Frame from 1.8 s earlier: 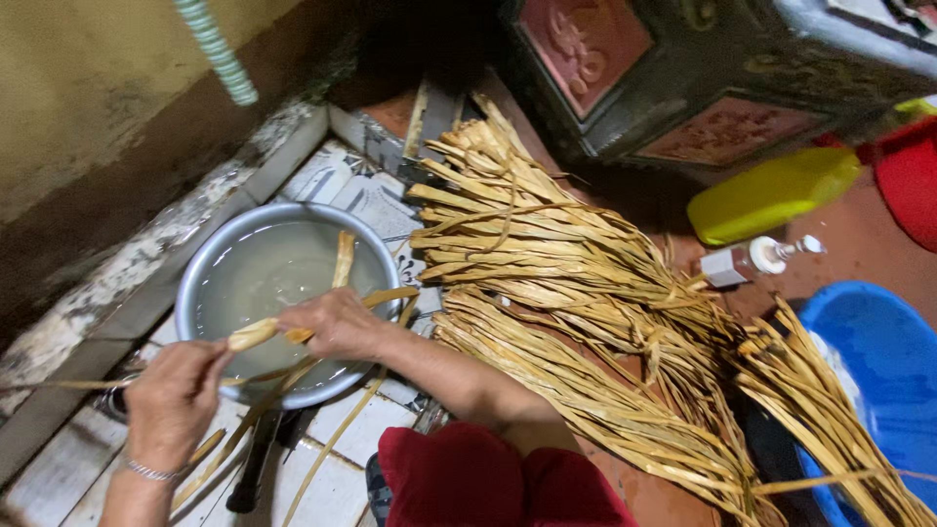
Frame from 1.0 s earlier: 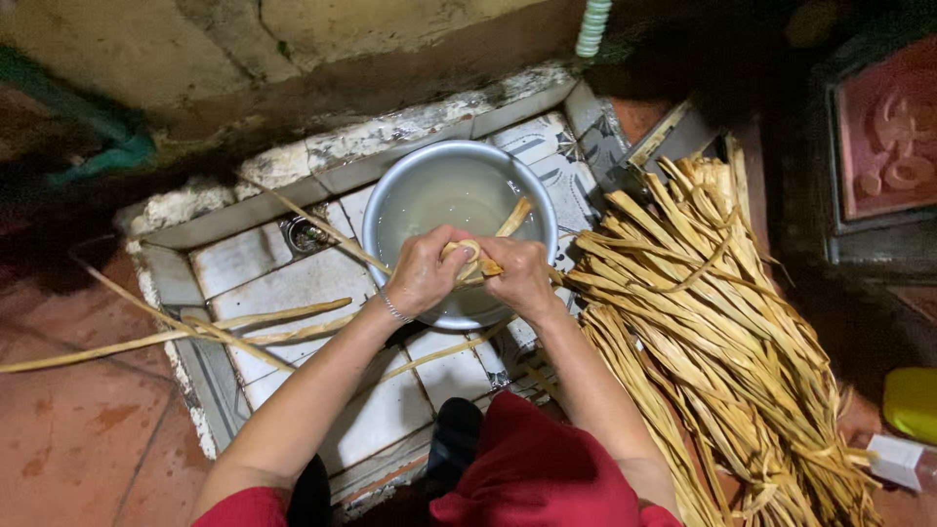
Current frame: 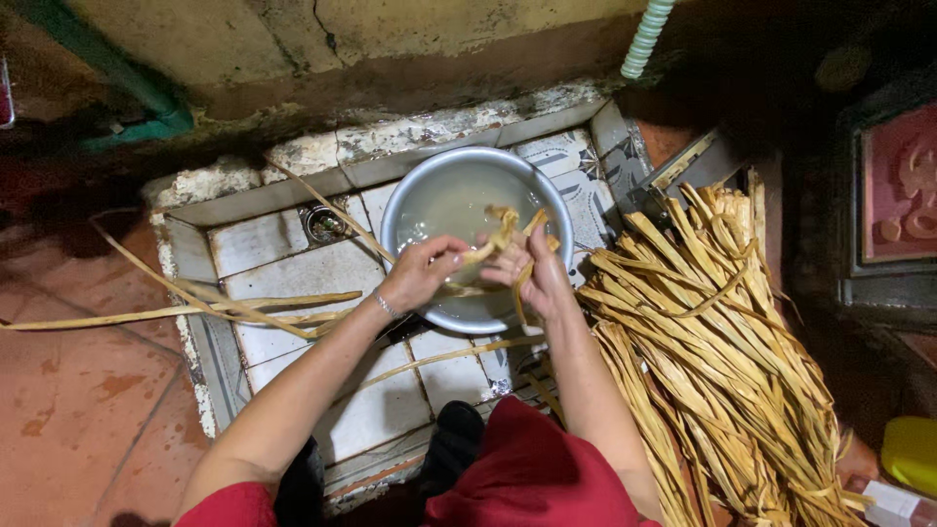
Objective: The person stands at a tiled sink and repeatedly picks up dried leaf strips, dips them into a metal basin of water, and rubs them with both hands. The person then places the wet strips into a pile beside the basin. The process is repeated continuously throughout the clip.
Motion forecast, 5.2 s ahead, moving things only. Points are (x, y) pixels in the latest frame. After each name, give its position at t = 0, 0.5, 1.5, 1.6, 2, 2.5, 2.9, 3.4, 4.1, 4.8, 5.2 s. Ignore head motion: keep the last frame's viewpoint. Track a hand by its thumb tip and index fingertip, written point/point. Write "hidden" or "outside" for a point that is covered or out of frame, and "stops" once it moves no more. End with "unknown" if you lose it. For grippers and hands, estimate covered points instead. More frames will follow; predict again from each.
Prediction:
small bunch of dried leaf strips: (527, 242) (559, 246) (529, 250) (536, 257) (553, 275) (569, 303) (573, 312) (550, 317) (522, 321) (497, 330) (459, 317)
long dried leaf strip: (161, 312) (161, 312) (161, 312) (161, 312) (161, 312) (161, 312) (161, 312) (161, 312) (161, 312) (151, 310) (277, 331)
long dried leaf strip with hooked tip: (263, 319) (299, 320) stops
left hand: (458, 261)/(465, 257) (443, 294)/(443, 289) (518, 260)/(515, 275) (525, 279)/(523, 287) (540, 303)/(530, 308) (510, 346)/(503, 346) (445, 375)/(436, 379) (325, 402)/(324, 399) (249, 391)/(254, 383) (300, 297)/(299, 289) (422, 270)/(419, 272)
right hand: (543, 225)/(506, 228) (576, 213)/(558, 207) (543, 216)/(529, 224) (550, 220)/(545, 224) (596, 217)/(597, 222) (676, 237)/(675, 231) (759, 250)/(742, 237) (807, 233)/(792, 230) (790, 250)/(774, 248) (582, 220)/(572, 227) (485, 230)/(475, 230)

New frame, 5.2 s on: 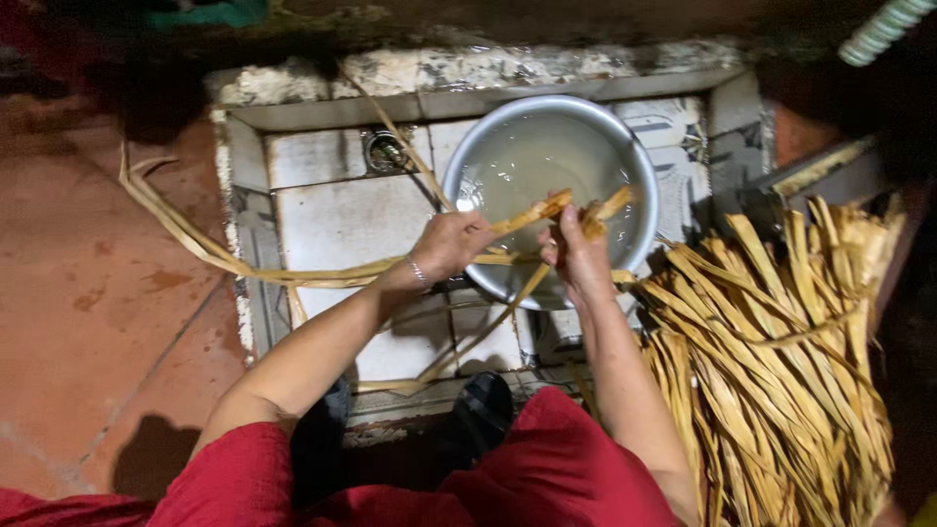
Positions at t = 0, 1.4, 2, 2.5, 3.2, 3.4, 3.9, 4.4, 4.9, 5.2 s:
small bunch of dried leaf strips: (520, 297) (622, 270) (642, 291) (645, 294) (636, 310) (622, 302) (640, 238) (553, 270) (584, 221) (586, 232)
long dried leaf strip: (329, 275) (394, 336) (424, 320) hidden hidden hidden hidden hidden hidden hidden
tapered dried leaf strip with wide end: (490, 253) (490, 253) (490, 253) (490, 253) (490, 253) (490, 253) (490, 253) (457, 222) (514, 155) (523, 215)
left hand: (489, 236)/(484, 236) (593, 295)/(586, 289) (538, 329)/(532, 326) (499, 334)/(497, 329) (390, 325)/(389, 330) (359, 294)/(352, 297) (470, 179)/(473, 168) (496, 227)/(496, 223) (476, 195)/(493, 172) (499, 251)/(497, 248)
right hand: (573, 209)/(559, 204) (692, 229)/(686, 229) (803, 266)/(788, 258) (845, 253)/(843, 250) outside/(924, 301) outside/(926, 297) (777, 166)/(768, 165) (560, 225)/(550, 221) (570, 216)/(559, 214) (597, 202)/(593, 195)

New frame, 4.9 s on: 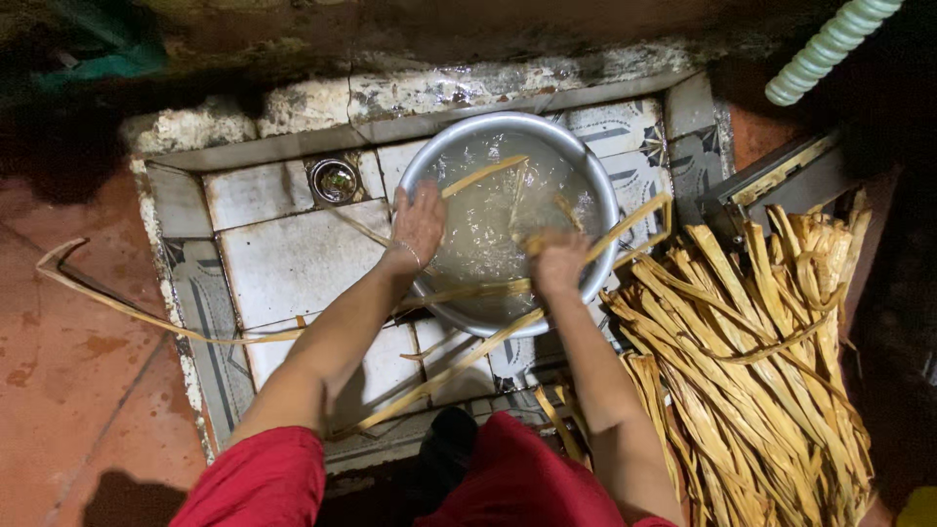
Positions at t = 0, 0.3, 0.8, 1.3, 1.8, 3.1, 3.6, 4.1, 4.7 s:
small bunch of dried leaf strips: (539, 246) (540, 257) (634, 275) (502, 276) (496, 263) (431, 215) (439, 220) (517, 263) (479, 281)
tapered dried leaf strip with wide end: (454, 187) (470, 249) (456, 276) (433, 272) (402, 307) (292, 166) (312, 197) (312, 220) (246, 217)
left hand: (423, 228)/(438, 202) (455, 281)/(453, 277) (403, 241)/(411, 232) (394, 247)/(397, 239) (329, 322)/(337, 285) (435, 106)/(456, 148) (434, 165)/(443, 171) (353, 147)/(356, 136) (279, 131)/(287, 105)
right hand: (524, 242)/(512, 239) (550, 226)/(545, 218) (694, 215)/(720, 213) (489, 253)/(479, 267) (502, 235)/(497, 234) (406, 83)/(386, 57) (490, 56)/(479, 66) (509, 149)/(534, 103) (429, 208)/(412, 174)

